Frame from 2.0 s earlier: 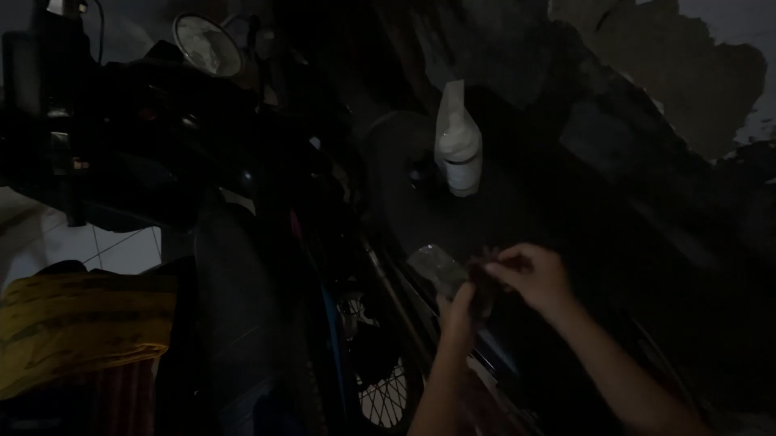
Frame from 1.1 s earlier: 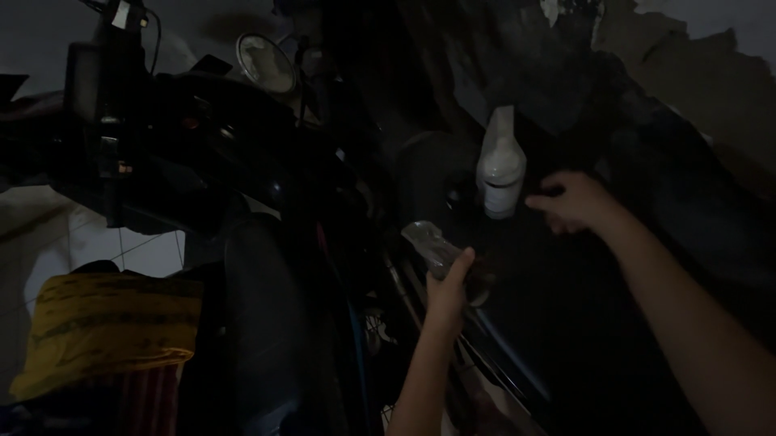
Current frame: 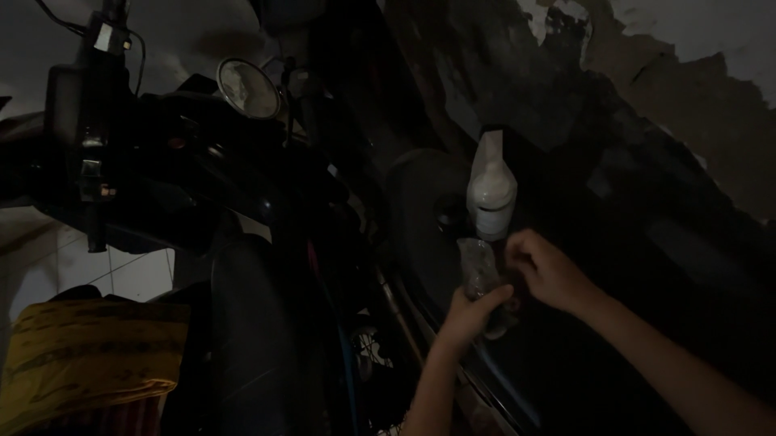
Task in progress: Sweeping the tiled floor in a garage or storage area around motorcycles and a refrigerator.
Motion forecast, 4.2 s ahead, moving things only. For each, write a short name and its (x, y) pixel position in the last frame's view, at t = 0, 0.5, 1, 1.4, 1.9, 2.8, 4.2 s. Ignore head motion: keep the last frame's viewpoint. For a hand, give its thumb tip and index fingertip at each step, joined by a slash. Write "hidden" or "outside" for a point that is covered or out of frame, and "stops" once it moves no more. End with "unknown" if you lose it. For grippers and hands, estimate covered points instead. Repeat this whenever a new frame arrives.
white spray bottle in plastic wrap: (491, 191) (492, 190) (569, 199) outside hidden hidden hidden
small clear plastic bag: (480, 269) (439, 267) (465, 260) (775, 281) hidden hidden hidden
bundle of wires and small tools: (501, 317) (475, 315) (504, 324) outside hidden hidden hidden
left hand: (511, 289)/(507, 290) (472, 273)/(481, 289) (506, 272)/(509, 284) outside unknown
right hand: (516, 263)/(509, 250) (473, 213)/(506, 152) (552, 215)/(572, 180) outside unknown

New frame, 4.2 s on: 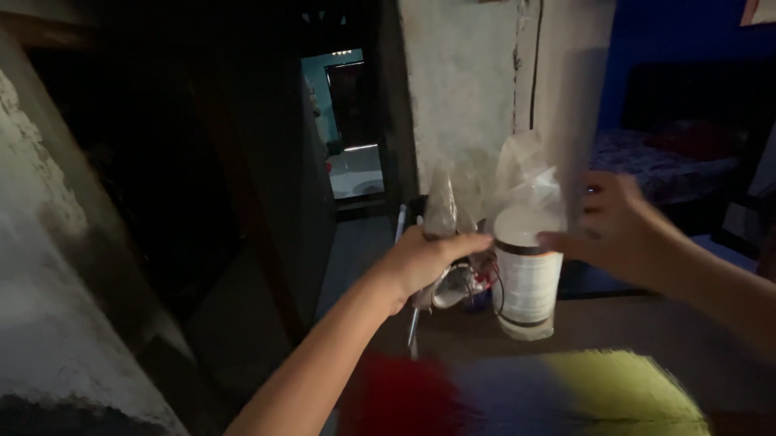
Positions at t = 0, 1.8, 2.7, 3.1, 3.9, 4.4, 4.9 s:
small clear plastic bag: (449, 212) (474, 278) (463, 284) (449, 269) (475, 289) (429, 288) hidden
bundle of wires and small tools: (455, 288) (446, 347) (453, 340) (455, 351) (452, 348) (452, 348) hidden
left hand: (487, 243)/(488, 248) (457, 289)/(464, 270) (431, 313)/(427, 290) (436, 333)/(450, 320) (448, 299)/(442, 277) (399, 316)/(392, 279) outside
right hand: (544, 241)/(577, 185) (649, 335)/(619, 310) (500, 267)/(487, 230) (478, 223)/(468, 206) (525, 314)/(488, 253) (427, 314)/(411, 283) outside

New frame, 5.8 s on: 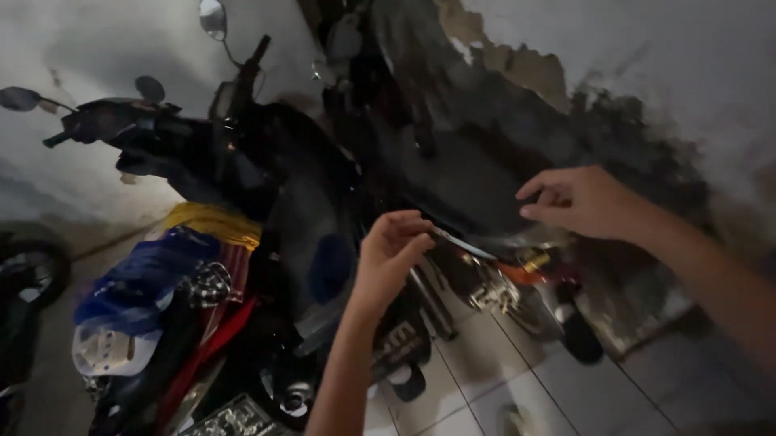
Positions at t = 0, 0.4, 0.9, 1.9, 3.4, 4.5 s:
black tire polish bottle: (423, 137) (423, 137) (423, 137) (437, 154) hidden hidden
left hand: (423, 234)/(418, 213) (423, 186)/(420, 179) (419, 166)/(413, 160) (422, 173)/(420, 171) unknown
right hand: (523, 214)/(523, 198) (463, 166)/(462, 154) (429, 160)/(443, 137) (437, 167)/(443, 148) unknown

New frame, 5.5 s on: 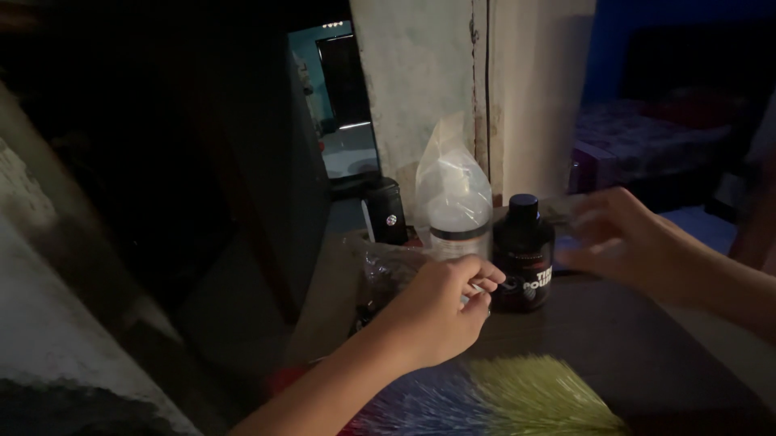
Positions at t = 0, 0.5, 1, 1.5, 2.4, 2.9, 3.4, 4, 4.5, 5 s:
red, blue and yellow feather duster: (455, 400) (442, 422) (484, 372) outside outside (732, 207) (739, 203) outside outside outside
left hand: (488, 302)/(497, 281) (465, 318)/(477, 304) (347, 399)/(359, 357) outside (672, 424)/(670, 389) (660, 330)/(636, 299) (678, 342)/(659, 313) (639, 414)/(613, 381) outside outside
right hand: (566, 271)/(572, 215) (610, 422)/(599, 396) (672, 412)/(690, 381) outside outside (731, 275)/(714, 268) (736, 263)/(733, 265) outside outside outside

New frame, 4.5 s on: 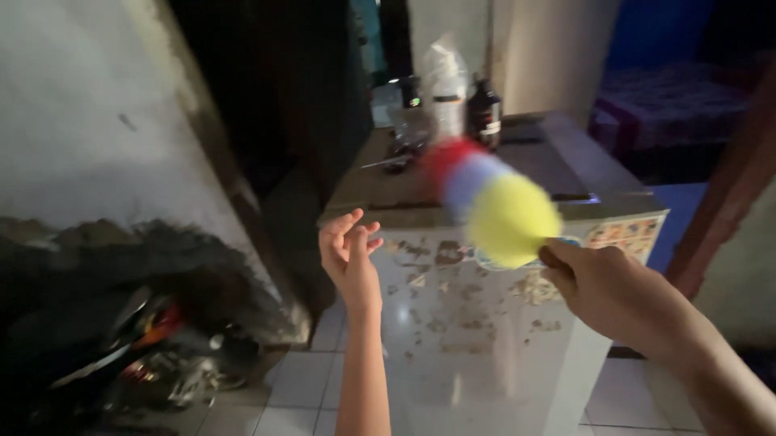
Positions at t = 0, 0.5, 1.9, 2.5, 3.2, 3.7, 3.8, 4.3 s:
red, blue and yellow feather duster: (491, 203) (311, 227) (525, 129) hidden hidden hidden hidden hidden
left hand: (361, 229)/(351, 217) (286, 263)/(274, 251) (495, 218)/(487, 202) (349, 358)/(335, 343) outside unknown
right hand: (561, 272)/(568, 256) (394, 252)/(391, 239) (530, 168)/(533, 144) (366, 306)/(357, 296) outside unknown

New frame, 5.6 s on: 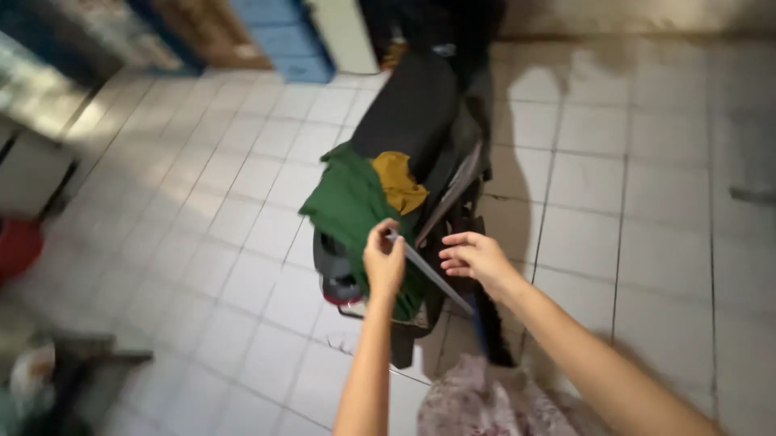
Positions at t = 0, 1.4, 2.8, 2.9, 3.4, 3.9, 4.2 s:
blue broom with long pale handle: (451, 293) outside outside outside outside outside outside
left hand: (406, 242)/(394, 225) outside outside outside outside outside outside
right hand: (458, 252)/(449, 245) outside outside outside outside outside outside

